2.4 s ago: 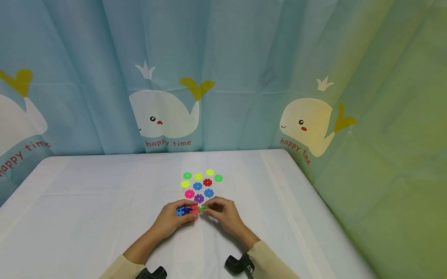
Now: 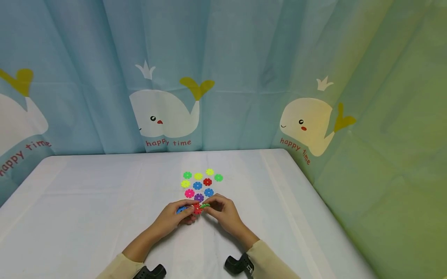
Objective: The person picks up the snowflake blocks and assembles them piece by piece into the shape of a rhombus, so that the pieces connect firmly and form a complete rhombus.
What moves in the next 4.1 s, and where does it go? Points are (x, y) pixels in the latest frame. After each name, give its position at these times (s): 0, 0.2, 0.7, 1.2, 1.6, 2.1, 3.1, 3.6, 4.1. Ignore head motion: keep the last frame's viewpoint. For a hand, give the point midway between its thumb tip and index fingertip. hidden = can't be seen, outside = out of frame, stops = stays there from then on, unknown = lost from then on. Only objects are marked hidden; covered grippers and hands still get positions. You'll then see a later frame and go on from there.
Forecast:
chain of blue and red snowflake blocks: (192, 208) (192, 209) (190, 211) (193, 214) (194, 218) (191, 218) stops
green snowflake block: (205, 205) (205, 205) (206, 205) (204, 204) (203, 205) (201, 208) (195, 201) stops
right hand: (212, 207) (212, 207) (212, 205) (213, 204) (212, 205) (210, 206) (217, 201) (220, 194) (217, 192)

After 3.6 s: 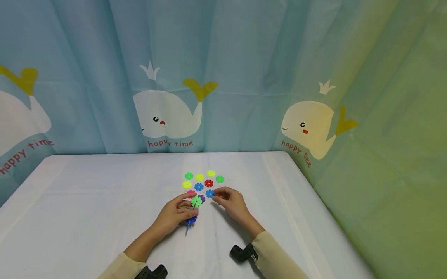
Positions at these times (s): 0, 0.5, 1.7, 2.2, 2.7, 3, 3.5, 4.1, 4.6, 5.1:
light blue snowflake block: (210, 194) (210, 193) (207, 192) (205, 194) (204, 195) (203, 195) (203, 196) (202, 197) stops
right hand: (222, 195) (219, 194) (216, 191) (215, 193) (213, 194) (213, 195) (212, 195) stops

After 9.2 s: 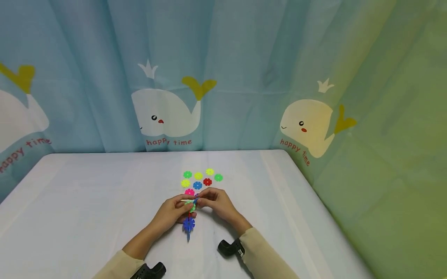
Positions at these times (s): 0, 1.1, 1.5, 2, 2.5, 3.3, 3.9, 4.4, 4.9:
right hand: (206, 199) (211, 193) (207, 197) (209, 197) (210, 194) (209, 188) stops

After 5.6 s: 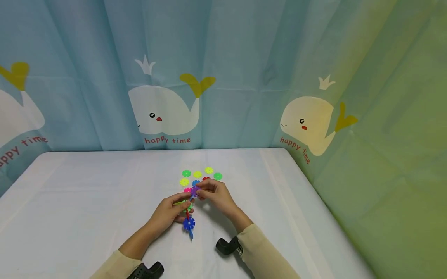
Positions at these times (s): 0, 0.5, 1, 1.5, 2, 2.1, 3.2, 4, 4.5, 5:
chain of blue and red snowflake blocks: (189, 222) (188, 220) (188, 220) (189, 221) (188, 222) (189, 222) (182, 220) (176, 216) (177, 216) (181, 220)
green snowflake block: (189, 208) (189, 206) (189, 205) (189, 207) (189, 209) (189, 209) (179, 208) (171, 204) (172, 204) (176, 207)
light blue snowflake block: (191, 199) (192, 197) (192, 196) (192, 199) (191, 200) (190, 200) (184, 198) (176, 195) (177, 195) (181, 198)
purple snowflake block: (195, 191) (196, 191) (197, 190) (194, 192) (193, 194) (193, 194) (186, 192) (178, 188) (179, 188) (183, 191)
white snowflake block: hidden hidden hidden hidden hidden hidden (190, 203) (190, 203) (190, 202) (195, 192)
left hand: (199, 198) (199, 197) (199, 197) (200, 197) (199, 197) (198, 198) (192, 192) (185, 189) (185, 190) (190, 192)
right hand: (204, 189) (206, 188) (207, 187) (204, 189) (204, 191) (204, 192) (202, 192) (197, 204) (200, 200) (204, 190)

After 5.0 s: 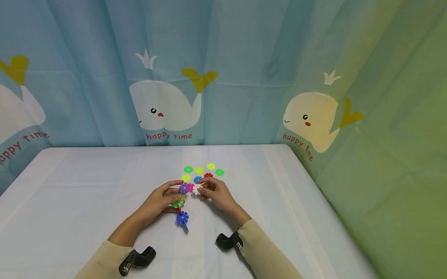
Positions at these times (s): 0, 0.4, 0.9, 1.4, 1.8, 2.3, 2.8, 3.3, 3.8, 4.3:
purple snowflake block: (184, 188) (189, 189) (192, 192) stops
left hand: (191, 189) (195, 191) (199, 193) stops

